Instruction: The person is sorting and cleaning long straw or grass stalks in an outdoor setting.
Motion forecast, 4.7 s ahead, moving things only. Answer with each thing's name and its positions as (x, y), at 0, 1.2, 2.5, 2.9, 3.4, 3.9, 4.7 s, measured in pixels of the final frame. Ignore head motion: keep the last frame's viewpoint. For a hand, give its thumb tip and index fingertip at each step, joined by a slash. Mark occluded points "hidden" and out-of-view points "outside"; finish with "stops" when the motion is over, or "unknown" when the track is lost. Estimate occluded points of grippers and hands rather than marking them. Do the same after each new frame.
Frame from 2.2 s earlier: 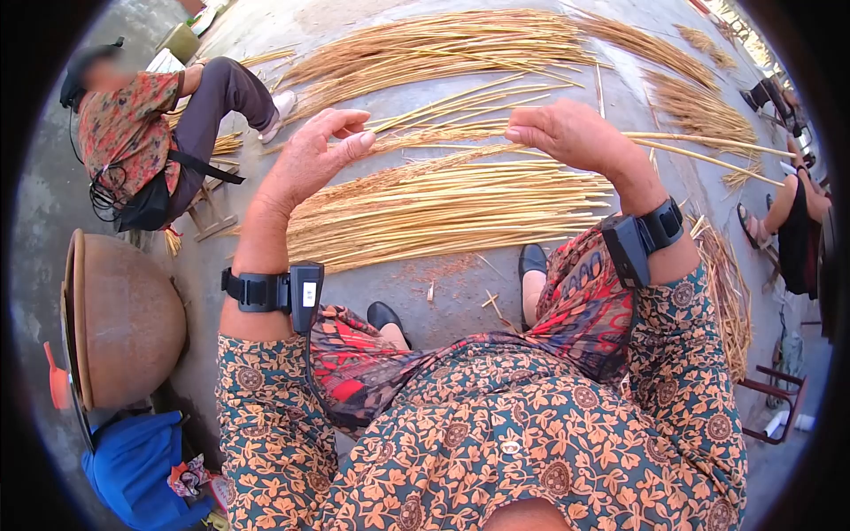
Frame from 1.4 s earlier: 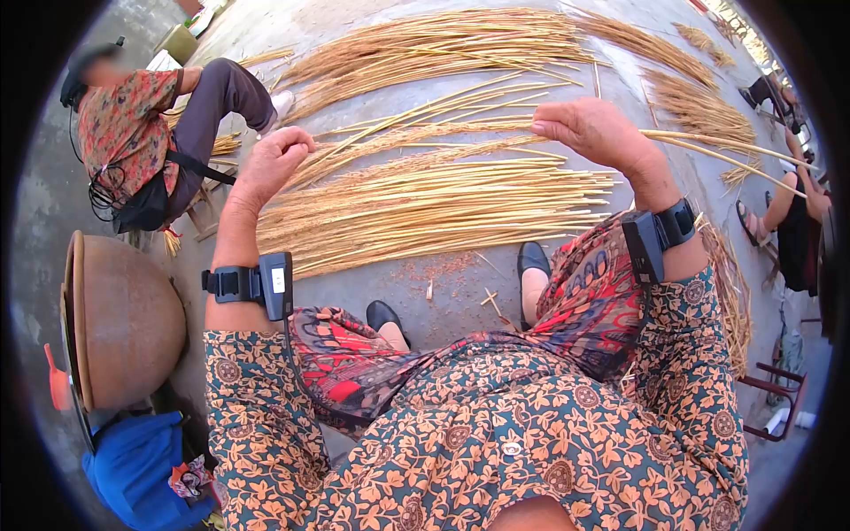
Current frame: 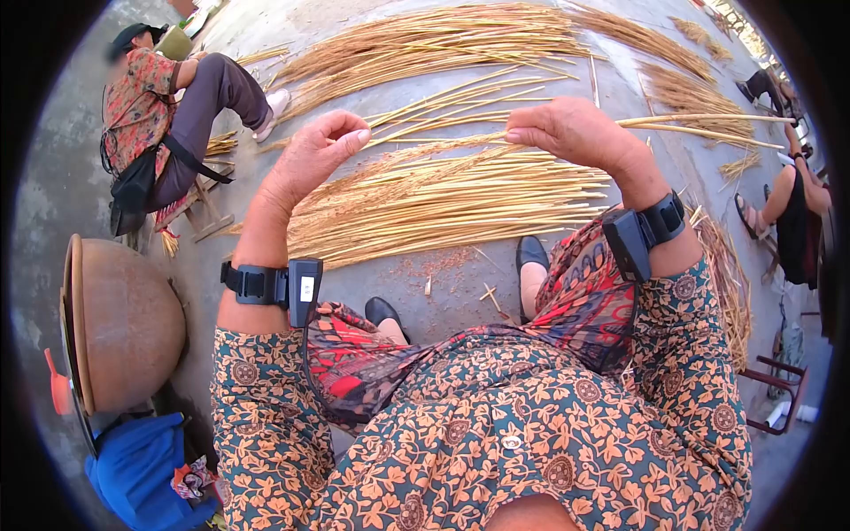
small bunch of straw stalks with seed heads: (494, 141) (472, 148) (481, 145) (488, 143) (487, 140) (502, 133) (486, 133)
left hand: (367, 138)/(364, 133) (394, 152)/(395, 151) (391, 152)/(391, 151) (378, 146)/(375, 140) (414, 148)/(409, 144) (322, 134)/(319, 135) (388, 148)/(393, 149)
right hand: (509, 137)/(517, 132) (489, 145)/(498, 140) (497, 139)/(504, 135) (503, 138)/(509, 133) (502, 134)/(515, 131) (521, 127)/(525, 123) (506, 130)/(513, 124)

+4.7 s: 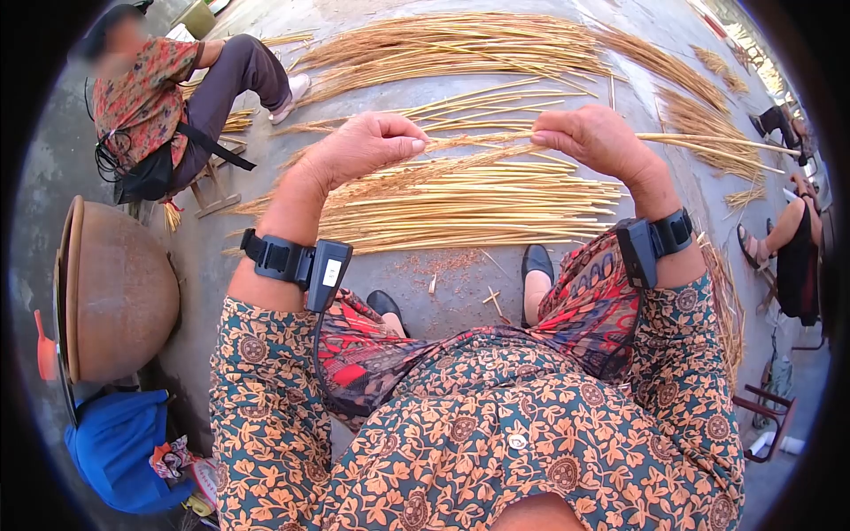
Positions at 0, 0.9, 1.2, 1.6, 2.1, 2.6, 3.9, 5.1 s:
small bunch of straw stalks with seed heads: (518, 139) (535, 133) (536, 129) (529, 130) (530, 132) (523, 135) (524, 115) (516, 120)
left hand: (423, 143)/(426, 144) (349, 138)/(353, 144) (363, 112)/(361, 111) (396, 129)/(396, 134) (338, 116)/(334, 116) (417, 134)/(416, 134) (383, 88)/(376, 77) (370, 90)/(365, 85)
right hand: (538, 139)/(543, 134) (555, 131)/(562, 127) (557, 127)/(563, 121) (550, 129)/(556, 124) (550, 133)/(552, 125) (541, 135)/(547, 129) (542, 116)/(552, 114) (535, 122)/(548, 117)

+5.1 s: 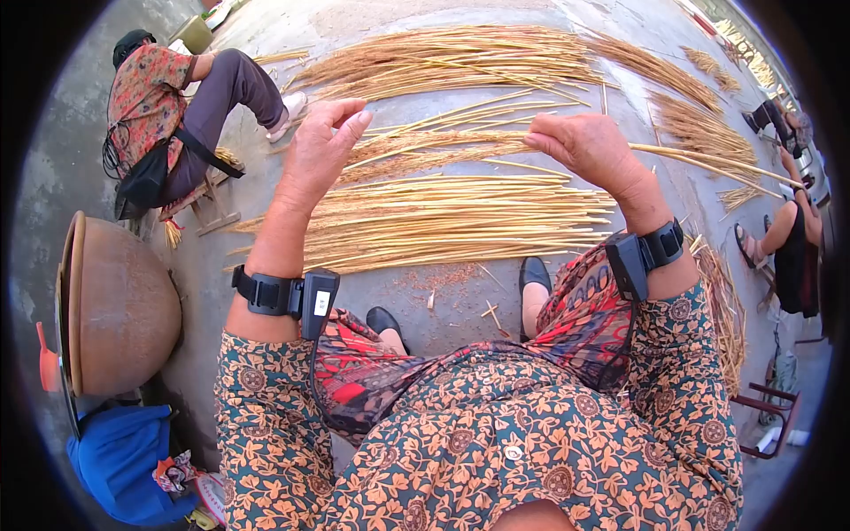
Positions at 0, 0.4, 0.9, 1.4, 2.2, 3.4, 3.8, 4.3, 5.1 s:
small bunch of straw stalks with seed heads: (511, 139) (505, 142) (515, 143) (517, 129) (520, 140) (509, 137) (498, 143) (501, 143) (492, 136)
left hand: (367, 115)/(363, 109) (395, 143)/(392, 141) (365, 119)/(363, 111) (340, 113)/(331, 110) (289, 119)/(283, 123) (418, 139)/(413, 124) (416, 147)/(414, 146) (357, 137)/(348, 142) (471, 132)/(471, 149)
right hand: (530, 140)/(543, 134) (524, 142)/(540, 136) (534, 139)/(549, 140) (538, 129)/(553, 142) (538, 137)/(549, 147) (505, 152)/(505, 152) (502, 156)/(501, 149) (514, 157)/(513, 147) (500, 147)/(507, 134)

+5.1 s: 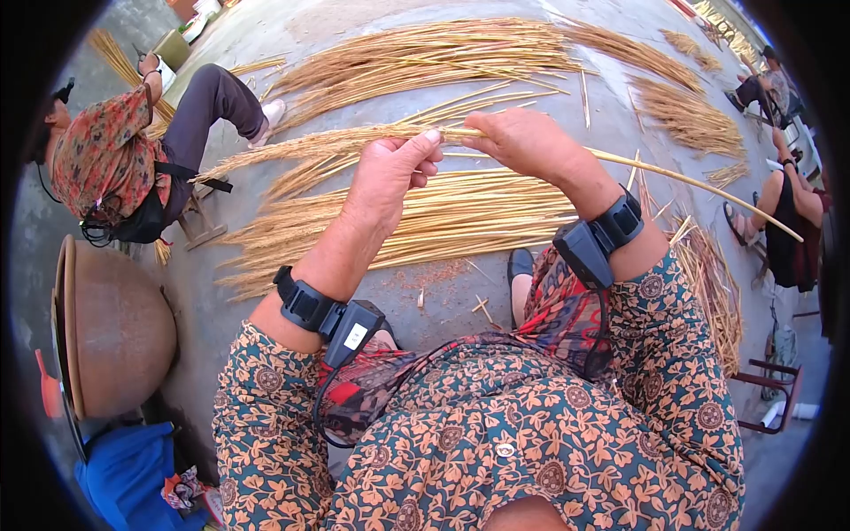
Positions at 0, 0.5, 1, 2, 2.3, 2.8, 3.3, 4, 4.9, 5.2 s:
small bunch of straw stalks with seed heads: (458, 134) (461, 131) (465, 127) (466, 129) (470, 124) (471, 122) (468, 124) (471, 130) (468, 138) (467, 141)
left hand: (436, 133)/(438, 149) (431, 135)/(440, 145) (429, 149)/(436, 159) (400, 133)/(407, 137) (402, 140)/(407, 142) (391, 142)/(399, 145) (437, 144)/(437, 140) (449, 158)/(445, 135) (447, 154)/(442, 145) (443, 158)/(445, 151)
right hand: (467, 144)/(475, 130) (475, 136)/(480, 124) (486, 121)/(487, 117) (467, 139)/(478, 143) (472, 133)/(480, 138) (475, 130)/(482, 133) (466, 132)/(479, 140) (462, 136)/(475, 157) (458, 146)/(478, 163) (457, 156)/(466, 163)

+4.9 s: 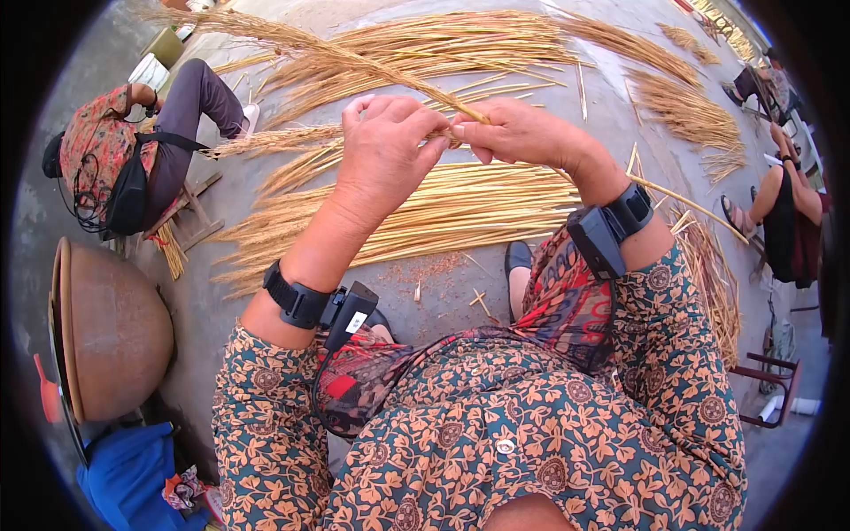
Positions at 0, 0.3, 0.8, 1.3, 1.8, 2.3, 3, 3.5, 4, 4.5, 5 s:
small bunch of straw stalks with seed heads: (465, 123) (464, 127) (483, 123) (470, 133) (468, 130) stops
left hand: (443, 140)/(438, 130) (438, 143)/(441, 137) (381, 111)/(365, 106) (401, 141)/(397, 135) (409, 142)/(401, 128) (418, 153)/(409, 146) (380, 149)/(396, 123) (406, 146)/(409, 139) (422, 138)/(422, 120) (384, 128)/(379, 133) (419, 151)/(414, 142)
right hand: (455, 132)/(475, 149) (454, 142)/(462, 149) (473, 132)/(478, 150) (460, 155)/(459, 145) (456, 147)/(460, 144) (448, 142)/(466, 135) (452, 134)/(466, 135) (447, 147)/(454, 141) (446, 141)/(454, 139) (453, 139)/(463, 132) (448, 141)/(458, 129)

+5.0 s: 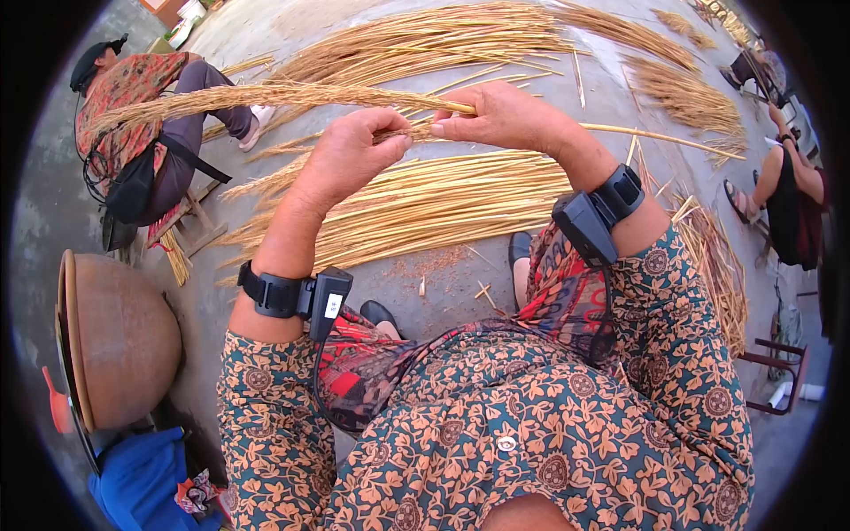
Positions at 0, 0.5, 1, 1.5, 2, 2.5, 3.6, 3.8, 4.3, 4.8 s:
small bunch of straw stalks with seed heads: (452, 117) (450, 118) (451, 116) (449, 118) (446, 121) (452, 120) (483, 112) (475, 109) (462, 118) (459, 125)
left hand: (407, 143)/(402, 134) (406, 134)/(409, 129) (417, 142)/(414, 126) (406, 125)/(406, 122) (415, 134)/(410, 130) (411, 138)/(404, 135) (337, 147)/(348, 154) (341, 122)/(350, 119) (380, 140)/(371, 144) (374, 152)/(366, 143)
right hand: (435, 132)/(446, 119) (430, 127)/(446, 121) (433, 123)/(449, 114) (430, 127)/(445, 119) (431, 129)/(437, 118) (437, 135)/(440, 117) (476, 113)/(482, 102) (466, 115)/(478, 110) (451, 121)/(469, 115) (452, 129)/(458, 120)

